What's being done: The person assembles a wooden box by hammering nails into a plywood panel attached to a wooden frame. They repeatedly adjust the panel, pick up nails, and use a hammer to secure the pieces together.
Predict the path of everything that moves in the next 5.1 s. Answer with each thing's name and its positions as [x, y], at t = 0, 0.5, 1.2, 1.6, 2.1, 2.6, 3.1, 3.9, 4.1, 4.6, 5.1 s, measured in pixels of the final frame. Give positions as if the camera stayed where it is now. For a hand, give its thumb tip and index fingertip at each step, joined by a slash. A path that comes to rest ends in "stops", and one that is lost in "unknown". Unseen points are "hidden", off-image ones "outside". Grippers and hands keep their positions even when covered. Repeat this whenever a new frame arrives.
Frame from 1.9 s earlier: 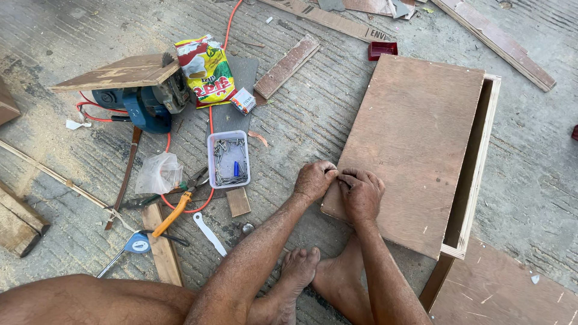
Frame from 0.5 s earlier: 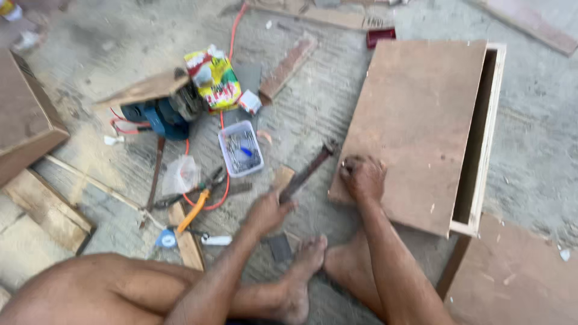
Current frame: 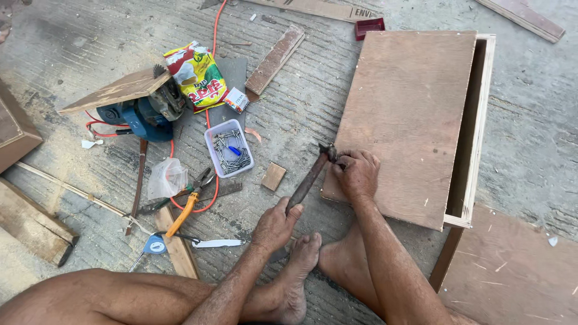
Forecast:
hammer with wooden handle: [304, 186] [308, 188] [279, 184] [244, 184] stops
left hand: [302, 205]/[291, 205] [304, 203]/[292, 199] [284, 188]/[275, 185] [335, 186]/[328, 179] [340, 189]/[325, 169] [338, 194]/[330, 187] [337, 186]/[334, 179] [335, 184]/[333, 175] [336, 184]/[334, 182] [336, 185]/[332, 186] [337, 189]/[333, 192]
right hand: [335, 166]/[338, 161] [360, 168]/[368, 137] [379, 180]/[410, 154] [410, 213]/[476, 188] [419, 217]/[456, 194] [430, 186]/[451, 187] [428, 177]/[461, 184] [434, 180]/[454, 192] [434, 179]/[453, 192] [437, 179]/[456, 192] [440, 181]/[458, 194]

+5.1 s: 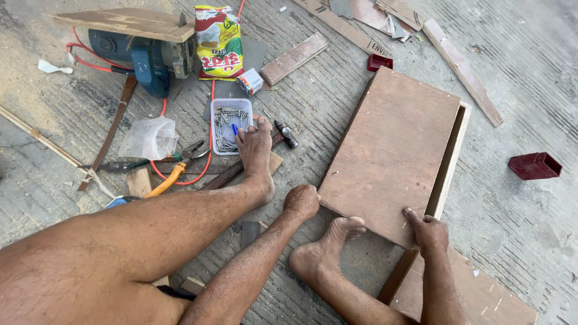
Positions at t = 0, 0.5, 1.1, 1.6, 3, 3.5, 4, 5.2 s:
left hand: [318, 197]/[313, 199] [317, 197]/[310, 198] [326, 182]/[319, 174] [323, 175]/[322, 177] [333, 183]/[322, 170] [319, 165]/[329, 162] [271, 125]/[272, 142] [314, 169]/[329, 173]
right hand: [404, 211]/[412, 225] [402, 211]/[409, 228] [402, 211]/[448, 214] [405, 214]/[446, 218] [408, 222]/[442, 215] [413, 227]/[441, 221] [434, 238]/[455, 220] [441, 233]/[458, 214]

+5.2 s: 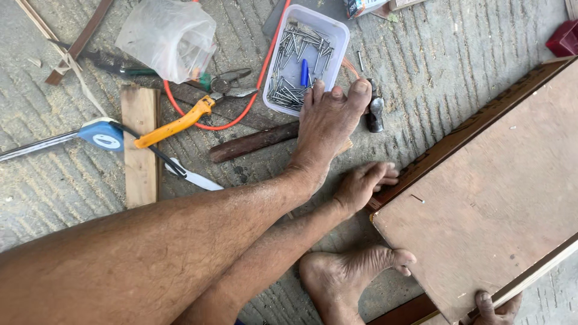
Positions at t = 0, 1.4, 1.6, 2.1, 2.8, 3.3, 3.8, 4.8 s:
hammer with wooden handle: [284, 133] [284, 133] [284, 133] [284, 133] [284, 133] [284, 133] [284, 133] [334, 121]
wooden box with plywood panel: [501, 194] [496, 190] [491, 191] [485, 196] [505, 191] [507, 195] [505, 196] [485, 186]
left hand: [380, 161]/[393, 168] [373, 223]/[365, 218] [377, 229]/[360, 215] [377, 237]/[362, 226] [378, 228]/[362, 215] [377, 222]/[369, 204] [376, 220]/[368, 199] [312, 121]/[313, 104]
right hand: [480, 290]/[512, 278] [471, 283]/[501, 274] [476, 289]/[508, 279] [476, 290]/[507, 279] [473, 287]/[504, 274] [472, 280]/[504, 268] [472, 279]/[505, 268] [451, 267]/[487, 259]

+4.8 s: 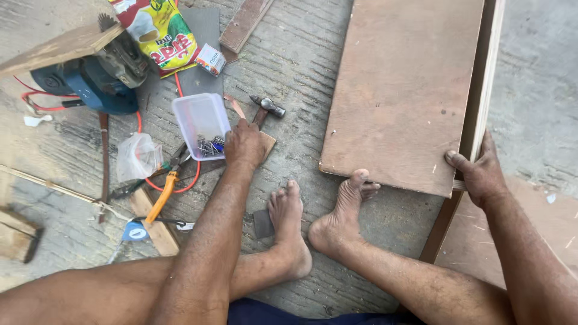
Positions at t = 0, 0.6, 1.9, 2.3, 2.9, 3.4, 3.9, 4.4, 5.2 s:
hammer with wooden handle: [253, 128] [250, 131] [183, 144] [280, 75] [176, 97] [183, 69] [237, 129] [269, 113] [282, 136]
wooden box with plywood panel: [411, 81] [409, 76] [402, 90] [410, 85] stops
left hand: [256, 141]/[249, 131] [254, 136]/[249, 130] [263, 158]/[266, 143] [248, 133]/[240, 126] [249, 139]/[251, 128] [259, 125]/[257, 124] [262, 153]/[263, 142] [256, 145]/[247, 136] [264, 159]/[261, 145]
right hand: [446, 156]/[477, 128] [440, 157]/[476, 131] [436, 162]/[476, 139] [436, 156]/[477, 125] [436, 165]/[473, 139] [435, 166]/[471, 141] [435, 165]/[473, 138] stops

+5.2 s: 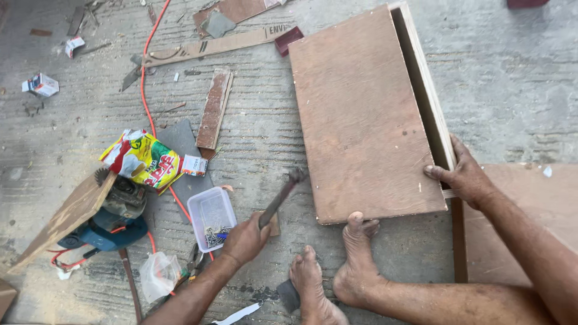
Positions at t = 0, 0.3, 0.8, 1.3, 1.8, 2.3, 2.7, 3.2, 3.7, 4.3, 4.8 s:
hammer with wooden handle: [275, 205] [262, 219] [257, 252] stops
wooden box with plywood panel: [368, 116] [369, 117] [379, 110] [380, 111] [378, 110] [375, 100] [373, 83] [374, 79] [375, 80] [374, 81] [371, 105]
left hand: [270, 228]/[263, 216] [260, 234]/[252, 232] [333, 187]/[328, 193] [339, 193]/[339, 196] [360, 205]/[349, 200] [373, 201]/[360, 196] [410, 194]/[403, 195] [379, 156]/[348, 146] [375, 155]/[347, 142] [374, 158]/[348, 145] [386, 185]/[353, 172]
right hand: [424, 171]/[448, 135] [425, 166]/[449, 131] [443, 152]/[457, 121] [451, 147]/[458, 121] [430, 119]/[452, 76] [398, 84]/[425, 67] [396, 61]/[419, 25] [412, 62]/[434, 30] [404, 68]/[430, 33] [400, 69]/[427, 31] [395, 89]/[413, 51]

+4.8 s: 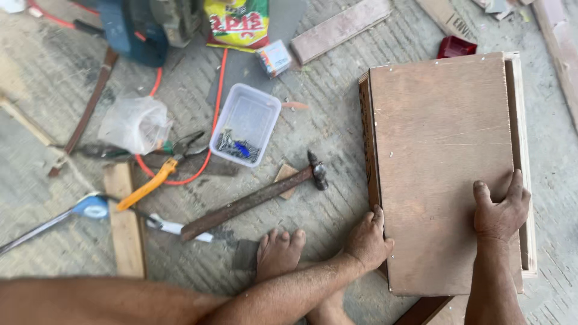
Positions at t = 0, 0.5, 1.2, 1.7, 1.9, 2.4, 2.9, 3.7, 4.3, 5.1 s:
hammer with wooden handle: [255, 200] [255, 200] [255, 200] [255, 200] [255, 200] [255, 200] [255, 200] [255, 200] [255, 200] [260, 187]
wooden box with plywood panel: [447, 176] [446, 175] [446, 175] [447, 177] [446, 177] [447, 178] [445, 176] [440, 196] [452, 234] [475, 264]
left hand: [391, 243]/[374, 205] [390, 240]/[373, 205] [389, 229]/[370, 202] [388, 229]/[368, 203] [388, 230]/[368, 204] [367, 210]/[358, 195] [362, 153]/[350, 140] [387, 68]/[372, 63] [400, 78]/[381, 79] [252, 202]/[254, 183]
right hand: [475, 185]/[519, 174] [465, 183]/[520, 175] [442, 187]/[486, 176] [400, 196]/[443, 180] [400, 196]/[442, 180] [394, 198]/[441, 180] [450, 260]/[492, 286] [452, 323]/[454, 319] [539, 312]/[572, 320] [445, 219]/[501, 185]

